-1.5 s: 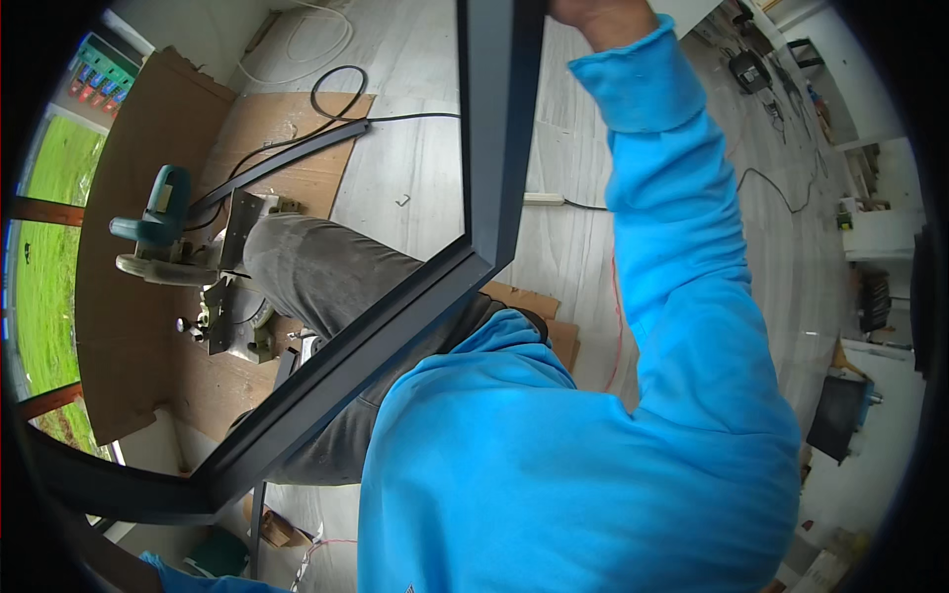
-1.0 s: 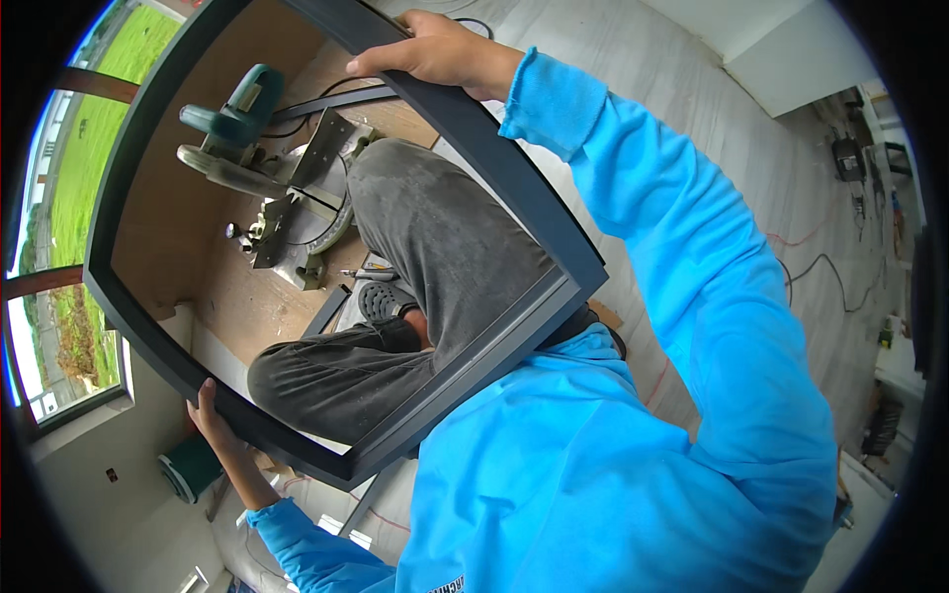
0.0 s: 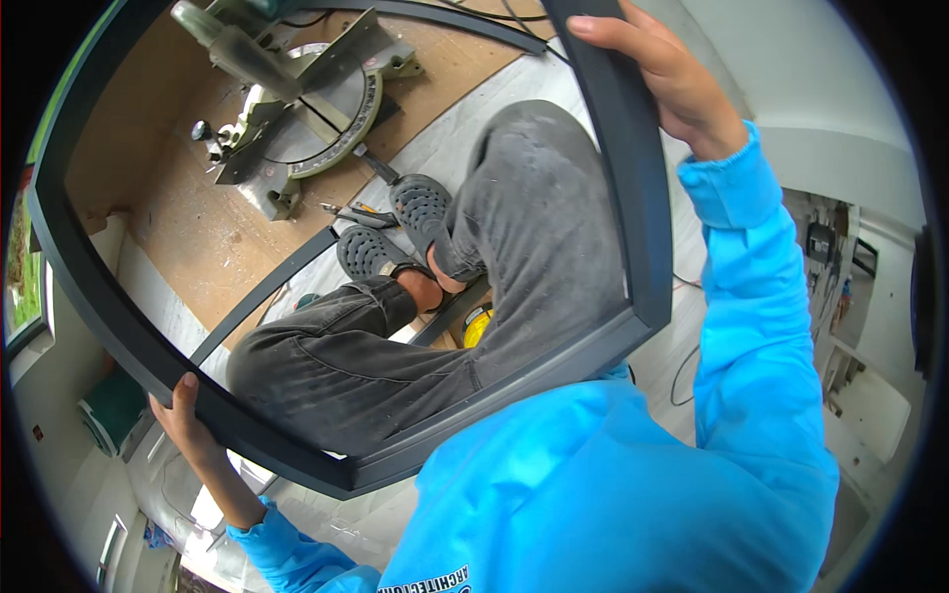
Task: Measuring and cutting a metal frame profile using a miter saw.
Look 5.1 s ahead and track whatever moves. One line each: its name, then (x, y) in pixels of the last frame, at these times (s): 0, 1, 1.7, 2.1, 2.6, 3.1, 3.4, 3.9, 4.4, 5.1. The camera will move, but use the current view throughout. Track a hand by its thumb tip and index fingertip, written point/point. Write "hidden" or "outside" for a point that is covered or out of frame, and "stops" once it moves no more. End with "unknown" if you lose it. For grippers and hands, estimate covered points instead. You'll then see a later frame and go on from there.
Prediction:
dark rectangular metal frame: (341, 193) (226, 177) (377, 144) (448, 72) (433, 82) (396, 130) (374, 102) (329, 186) stops
green tape measure: (308, 301) (308, 301) (308, 301) (308, 301) (313, 302) (321, 333) (326, 352) (350, 478) (519, 452) (717, 227)
left hand: (181, 374)/(176, 368) (150, 341)/(163, 340) (303, 390)/(304, 389) (450, 337)/(447, 341) (339, 311)/(302, 308) (350, 306)/(325, 301) (339, 347)/(319, 351) (359, 481)/(288, 505) (497, 469)/(461, 411) (337, 474)/(329, 471)
right hand: (582, 21)/(569, 21) (512, 352)/(519, 324) (599, 244)/(594, 225) (650, 67)/(638, 64) (626, 30)/(603, 56) (589, 70)/(590, 69) (563, 45)/(560, 39) (341, 399)/(316, 371) (543, 471)/(469, 386) (666, 222)/(674, 213)

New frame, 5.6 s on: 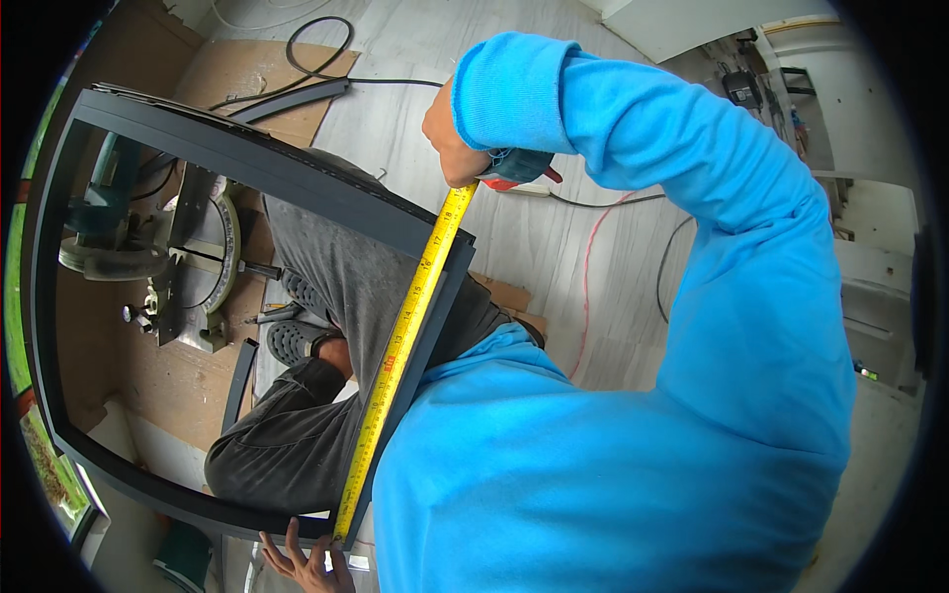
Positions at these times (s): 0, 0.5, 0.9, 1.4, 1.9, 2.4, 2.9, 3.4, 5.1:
dark rectangular metal frame: (230, 319) (230, 319) (230, 319) (230, 319) (230, 319) (230, 319) (230, 319) (230, 319) (654, 66)
green tape measure: (516, 163) (268, 36) (238, 38) (203, 42) (172, 49) (499, 210) (314, 369) (389, 533) hidden
left hand: (331, 540)/(318, 531) (120, 479)/(116, 473) (67, 440)/(66, 436) (70, 442)/(70, 437) (73, 451)/(71, 446) (120, 556)/(108, 534) (272, 526)/(229, 407) outside/(322, 524) (288, 461)/(295, 445)
right hand: (477, 178)/(477, 161) (200, 73)/(222, 39) (118, 84)/(140, 45) (108, 81)/(135, 39) (107, 75)/(145, 37) (428, 239)/(430, 269) (248, 466)/(176, 354) (211, 128)/(207, 44) unknown

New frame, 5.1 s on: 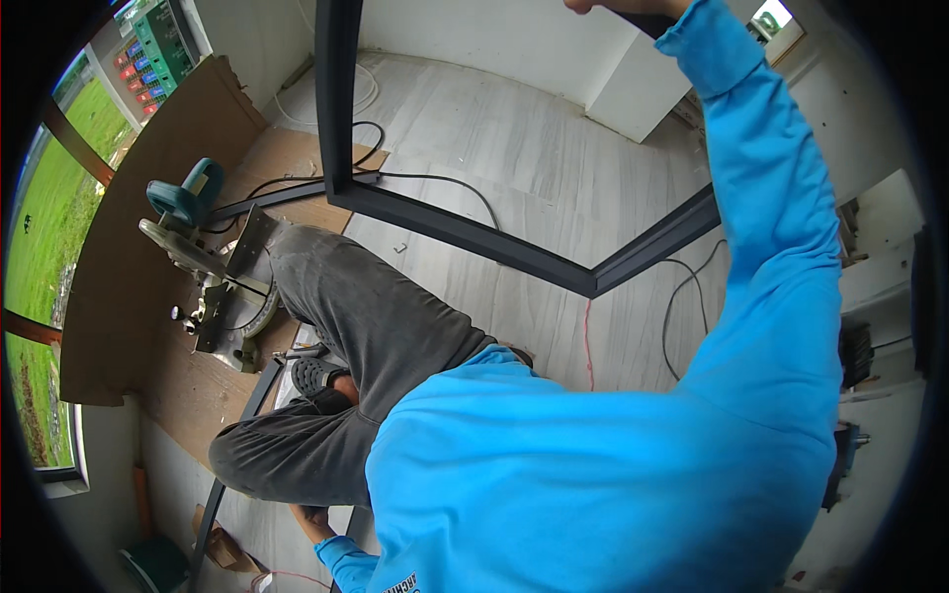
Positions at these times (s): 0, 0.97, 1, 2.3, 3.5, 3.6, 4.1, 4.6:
dark rectangular metal frame: (534, 111) (506, 295) (504, 297) (386, 270) stops
green tape measure: hidden hidden hidden (199, 385) (278, 338) (277, 349) (247, 400) (215, 419)
long dark metal profile: (218, 489) (218, 489) (218, 489) (217, 468) (182, 370) (182, 370) (193, 421) (196, 415)
left hand: (288, 483)/(299, 472) (276, 511)/(288, 503) (277, 513)/(289, 505) (176, 386)/(195, 373) (276, 308)/(282, 327) (277, 326)/(279, 340) (234, 378)/(238, 388) (198, 414)/(207, 410)
right hand: outside (561, 247)/(574, 224) (562, 248)/(575, 226) (288, 382)/(293, 375) (286, 299)/(286, 301) (288, 290)/(288, 292) (286, 255)/(266, 251) (282, 260)/(268, 261)

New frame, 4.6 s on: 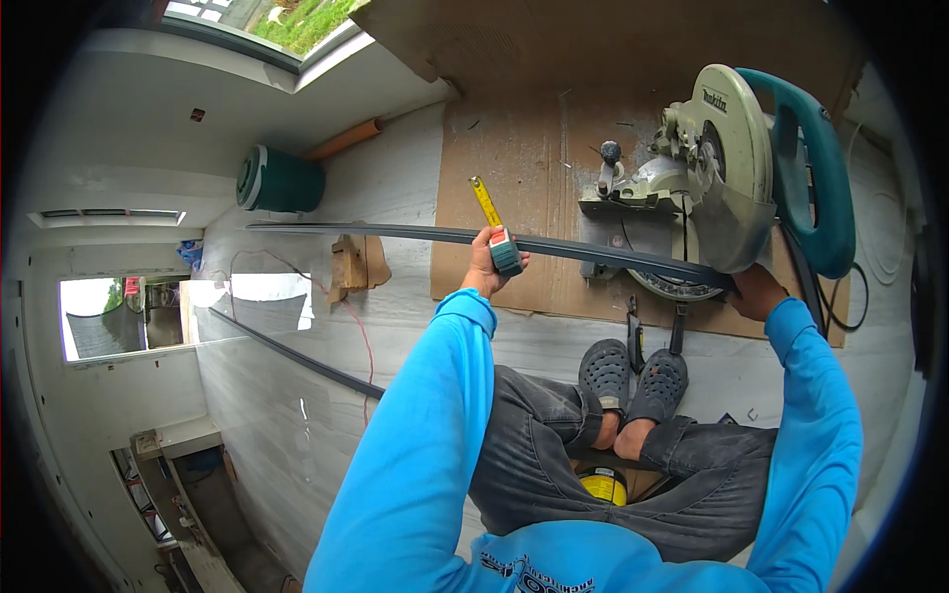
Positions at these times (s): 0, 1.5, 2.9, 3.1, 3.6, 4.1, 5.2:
green tape measure: (504, 252) (639, 345) (535, 283) (539, 284) (504, 283) (509, 280) (527, 276)
long dark metal profile: (497, 242) (602, 260) (596, 261) (589, 259) (530, 250) (522, 255) (503, 253)
black utility knife: (635, 335) (635, 335) (635, 335) (635, 335) (635, 335) (634, 321) (675, 340)
left hand: (498, 225)/(509, 235) (664, 343)/(657, 326) (566, 266)/(542, 266) (573, 266)/(548, 267) (536, 258)/(508, 249) (539, 248)/(515, 247) (547, 248)/(523, 252)
right hand: (732, 295)/(725, 270) (670, 330)/(666, 330) (787, 289)/(781, 288) (775, 281)/(769, 278) (792, 273)/(783, 276) (631, 333)/(642, 322) (677, 286)/(683, 259)

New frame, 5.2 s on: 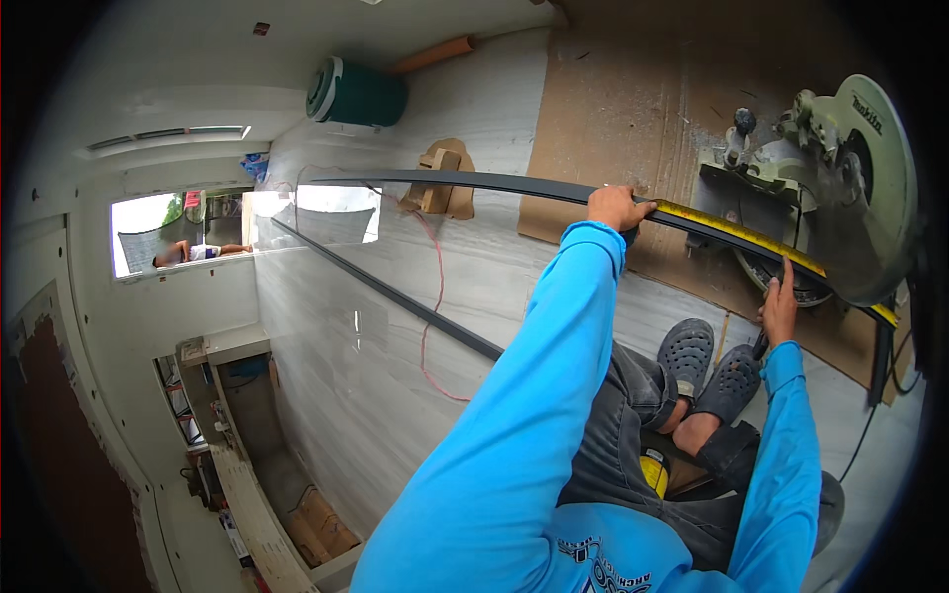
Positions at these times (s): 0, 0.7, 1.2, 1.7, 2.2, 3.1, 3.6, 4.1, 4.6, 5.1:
green tape measure: (629, 231) (611, 233) (607, 230) (604, 230) (604, 230) (603, 228) (606, 229) (604, 229) (645, 300) (631, 287)
long dark metal profile: (608, 200) (621, 205) (625, 204) (624, 203) (625, 203) (626, 201) (627, 201) (627, 204) (663, 214) (663, 214)
black utility knife: (762, 341) (779, 272) (773, 267) (773, 262) hidden hidden hidden hidden (774, 376) (791, 389)
left hand: (656, 206)/(628, 203) (648, 205)/(621, 198) (643, 202)/(616, 193) (642, 202)/(614, 193) (640, 201)/(613, 191) (641, 201)/(613, 191) (642, 200)/(614, 191) (638, 198)/(612, 188) (682, 315)/(668, 287) (640, 306)/(641, 268)
right hand: (775, 284)/(786, 258) (771, 280)/(788, 255) (763, 276)/(783, 256) (760, 273)/(784, 255) (761, 273)/(784, 255) (753, 275)/(787, 251) (759, 278)/(782, 256) (761, 300)/(782, 264) (779, 407)/(778, 392) (861, 344)/(869, 346)

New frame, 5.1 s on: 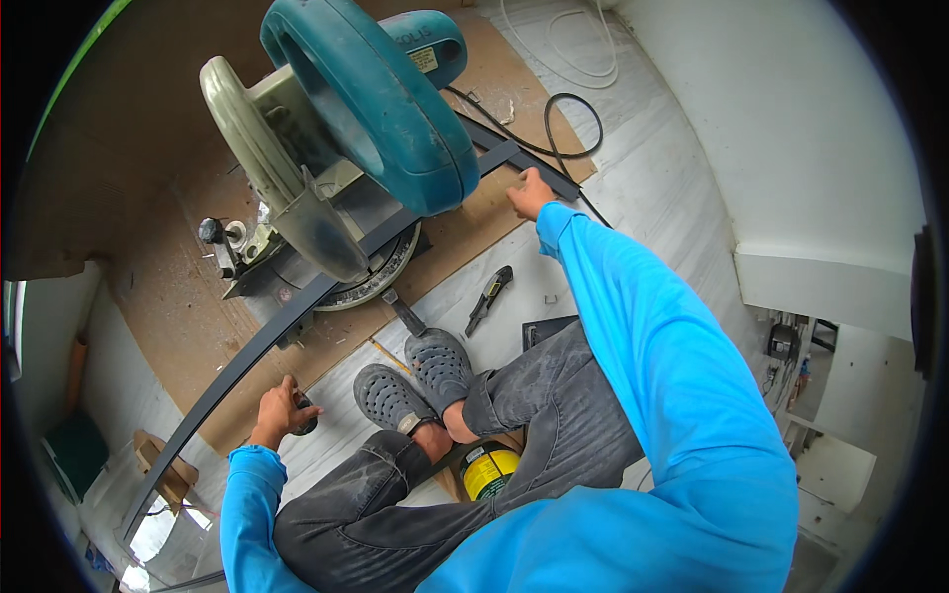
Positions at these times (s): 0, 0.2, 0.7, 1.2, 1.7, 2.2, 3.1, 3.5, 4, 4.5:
long dark metal profile: (289, 314) (277, 329) (266, 344) (272, 337) (273, 336) (300, 312) (232, 334) (225, 362) (194, 418) (184, 413)
left hand: (323, 414)/(296, 389) (297, 385)/(276, 356) (266, 358)/(251, 348) (262, 354)/(256, 340) (267, 353)/(256, 339) (252, 385)/(248, 363) (239, 554)/(197, 517) (256, 571)/(217, 549) outside outside
right hand: (507, 191)/(519, 179) (511, 159)/(529, 146) (501, 159)/(520, 145) (487, 165)/(508, 152) (482, 168)/(506, 157) (525, 173)/(545, 160) (793, 393)/(814, 358) (803, 434)/(816, 387) (790, 514)/(809, 466) (783, 530)/(806, 480)

